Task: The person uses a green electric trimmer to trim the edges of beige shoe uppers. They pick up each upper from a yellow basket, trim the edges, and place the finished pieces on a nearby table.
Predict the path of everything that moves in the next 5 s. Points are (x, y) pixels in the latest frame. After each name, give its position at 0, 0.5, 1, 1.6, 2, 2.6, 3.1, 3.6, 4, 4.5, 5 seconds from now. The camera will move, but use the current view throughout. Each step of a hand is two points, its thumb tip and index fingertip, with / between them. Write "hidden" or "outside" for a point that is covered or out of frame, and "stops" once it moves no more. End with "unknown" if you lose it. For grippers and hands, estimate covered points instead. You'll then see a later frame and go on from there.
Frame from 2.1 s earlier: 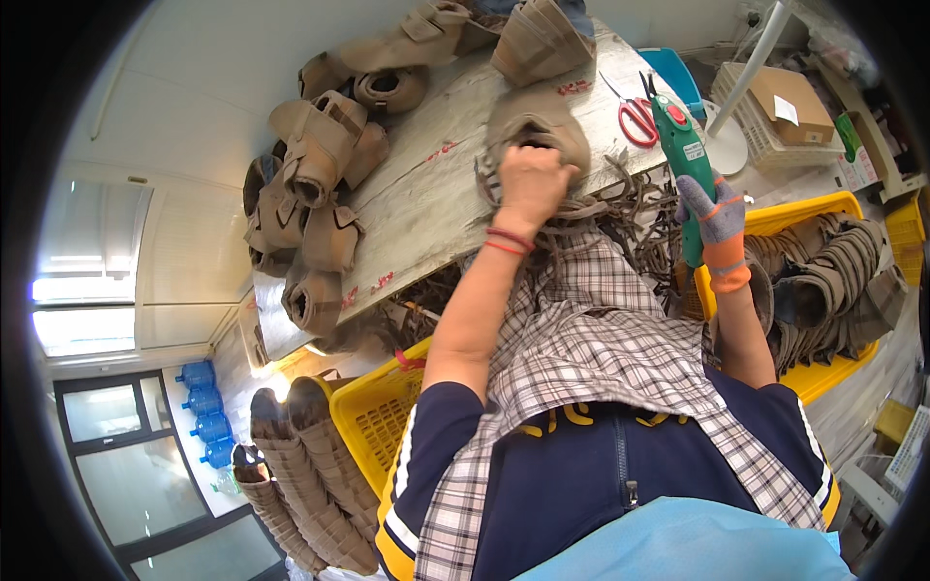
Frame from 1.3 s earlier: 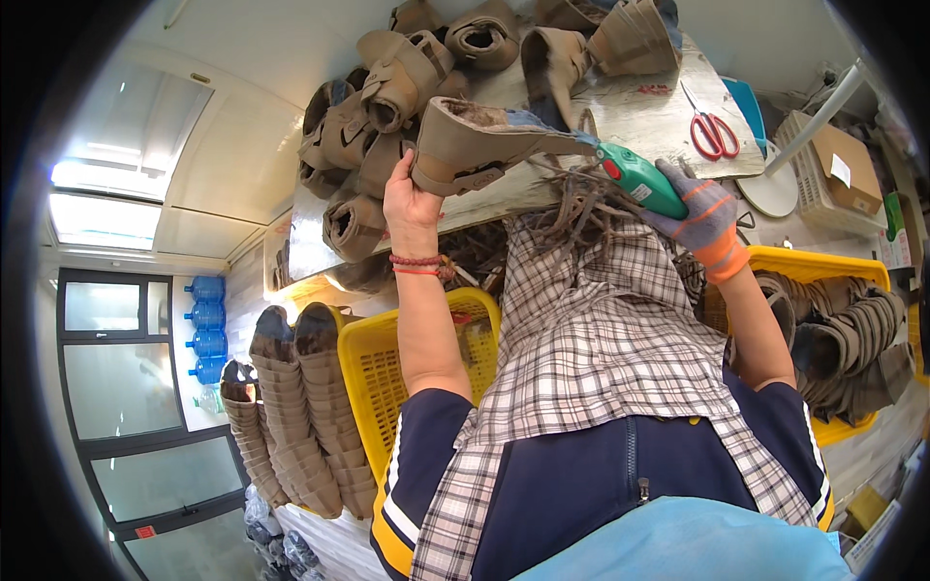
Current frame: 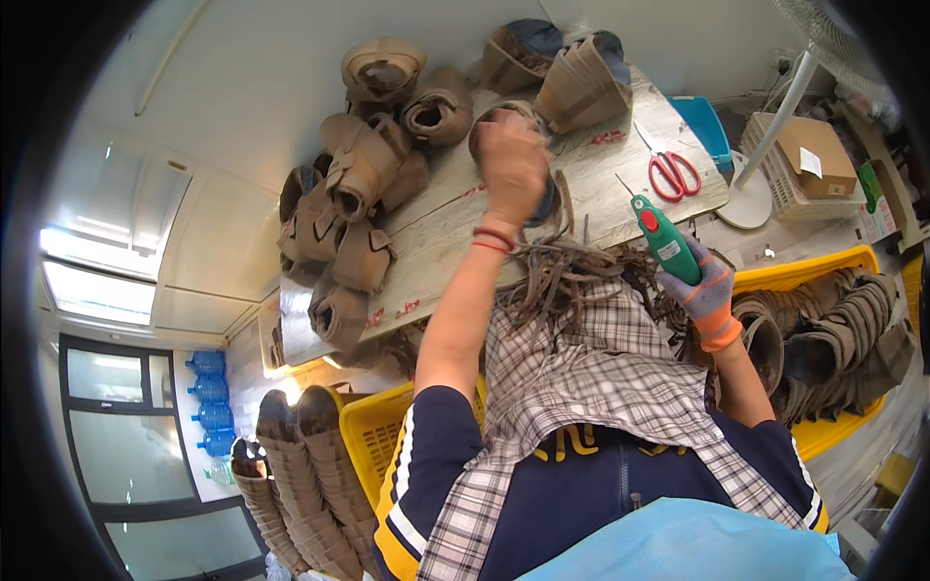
green electric trimmer: (666, 241) (674, 237) (660, 220) (601, 223) (575, 231) (566, 250) (553, 266) (533, 261) (532, 249) (532, 236) (608, 178)
beige shoe upper: (501, 134) (473, 156) stops
beige shoe upper: (562, 96) (564, 94) (505, 134) (363, 203) (378, 240) (402, 248) (389, 260) (362, 290) (370, 243) (406, 245) (354, 164)
beige shoe upper: (584, 84) (589, 81) (545, 125) (498, 264) stops
beige shoe upper: (606, 74) (609, 76) (575, 122) hidden hidden hidden hidden hidden hidden hidden hidden
left hand: (546, 153)/(540, 142) (553, 112)/(548, 118) (493, 137)/(487, 129) (310, 225)/(319, 200) (321, 258)/(332, 231) (342, 255)/(354, 229) (340, 264)/(350, 227) (385, 296)/(368, 256) (449, 294)/(446, 282) (471, 320)/(477, 299) (406, 216)/(389, 197)
right hand: (659, 277)/(677, 232) (666, 271)/(687, 230) (654, 253)/(672, 218) (606, 255)/(622, 204) (588, 258)/(596, 204) (585, 282)/(591, 224) (566, 302)/(576, 237) (542, 312)/(551, 236) (539, 303)/(549, 231) (542, 291)/(548, 237) (609, 219)/(613, 196)

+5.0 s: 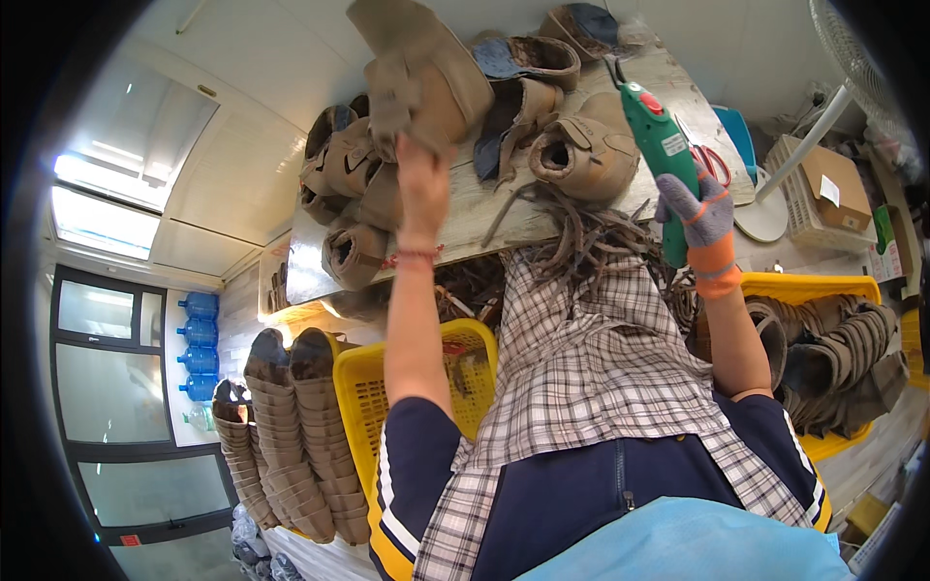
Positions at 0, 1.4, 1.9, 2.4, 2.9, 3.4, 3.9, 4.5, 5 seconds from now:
green electric trimmer: (661, 145) (660, 198) (649, 200) (618, 201) (592, 187) (601, 158) (612, 156) (663, 125) (713, 168)
beige shoe upper: (426, 80) (520, 27) stops
beige shoe upper: (586, 151) (477, 150) (502, 152) (498, 141) (480, 131) (476, 108) (486, 122) (485, 102) (442, 35)
beige shoe upper: hidden (625, 152) (625, 152) (625, 152) (625, 152) (625, 152) (625, 152) (625, 152) (597, 140)
left hand: (452, 152)/(439, 131) (396, 148)/(415, 127) (420, 148)/(444, 131) (418, 148)/(440, 122) (456, 181)/(449, 145) (510, 204)/(510, 188) (512, 224)/(518, 214) (495, 195)/(494, 175) (611, 190)/(599, 180)
right hand: (660, 180)/(661, 164) (663, 227)/(686, 181) (653, 233)/(673, 181) (624, 236)/(644, 177) (590, 233)/(609, 173) (600, 205)/(612, 166) (613, 195)/(614, 176) (670, 153)/(662, 153) (712, 194)/(708, 191)

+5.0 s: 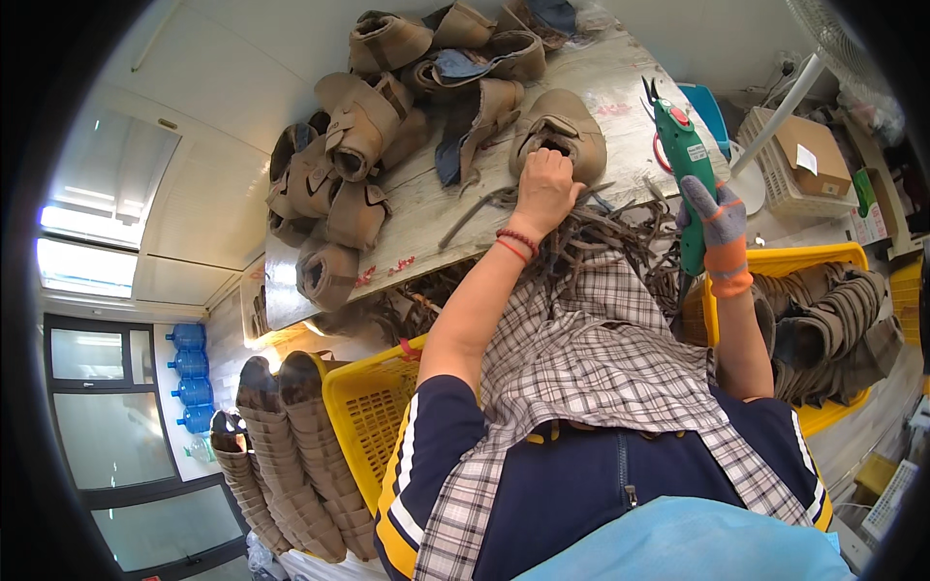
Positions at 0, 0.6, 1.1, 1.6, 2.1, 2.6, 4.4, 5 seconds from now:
green electric trimmer: (686, 154) (635, 206) (626, 215) (609, 222) (586, 209) (578, 186) (707, 165) (664, 111)
beige shoe upper: (558, 138) (460, 176) (473, 185) (494, 181) (469, 158) (466, 144) (319, 111) hidden
bunch of trimmed fabric strips: (589, 238) (589, 238) (589, 238) (589, 238) (589, 238) (589, 238) (591, 270) (603, 268)
left hand: (581, 184)/(567, 175) (394, 165)/(412, 147) (404, 181)/(422, 165) (427, 177)/(449, 161) (438, 194)/(435, 159) (489, 215)/(485, 192) (635, 279)/(653, 248) (604, 318)/(621, 286)
right hand: (686, 182)/(681, 178) (641, 235)/(657, 188) (630, 243)/(645, 194) (617, 251)/(629, 196) (588, 250)/(602, 187) (580, 229)/(593, 182) (704, 170)/(707, 181) (653, 131)/(663, 113)

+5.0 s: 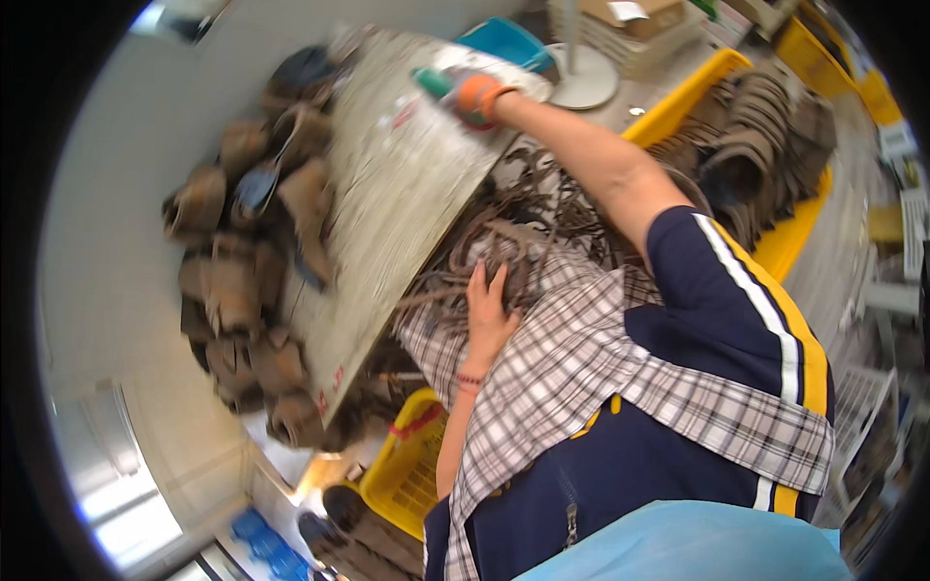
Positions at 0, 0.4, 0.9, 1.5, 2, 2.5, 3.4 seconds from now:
green electric trimmer: (439, 86) (425, 116) stops
stack of beige shoe uppers: (683, 171) (683, 171) (683, 171) (671, 204) (665, 209) (660, 213) (639, 191)
left hand: (517, 307)/(508, 272) (492, 280)/(498, 275) (535, 237)/(539, 207) (565, 263)/(571, 247) (555, 264)/(560, 255) (553, 245)/(560, 241) (541, 207)/(548, 197)
right hand: (443, 111)/(443, 86) (556, 140)/(554, 119) (766, 157)/(742, 168) (659, 205)/(667, 174) (668, 210)/(675, 188) (670, 214)/(675, 207) (706, 173)/(694, 142)

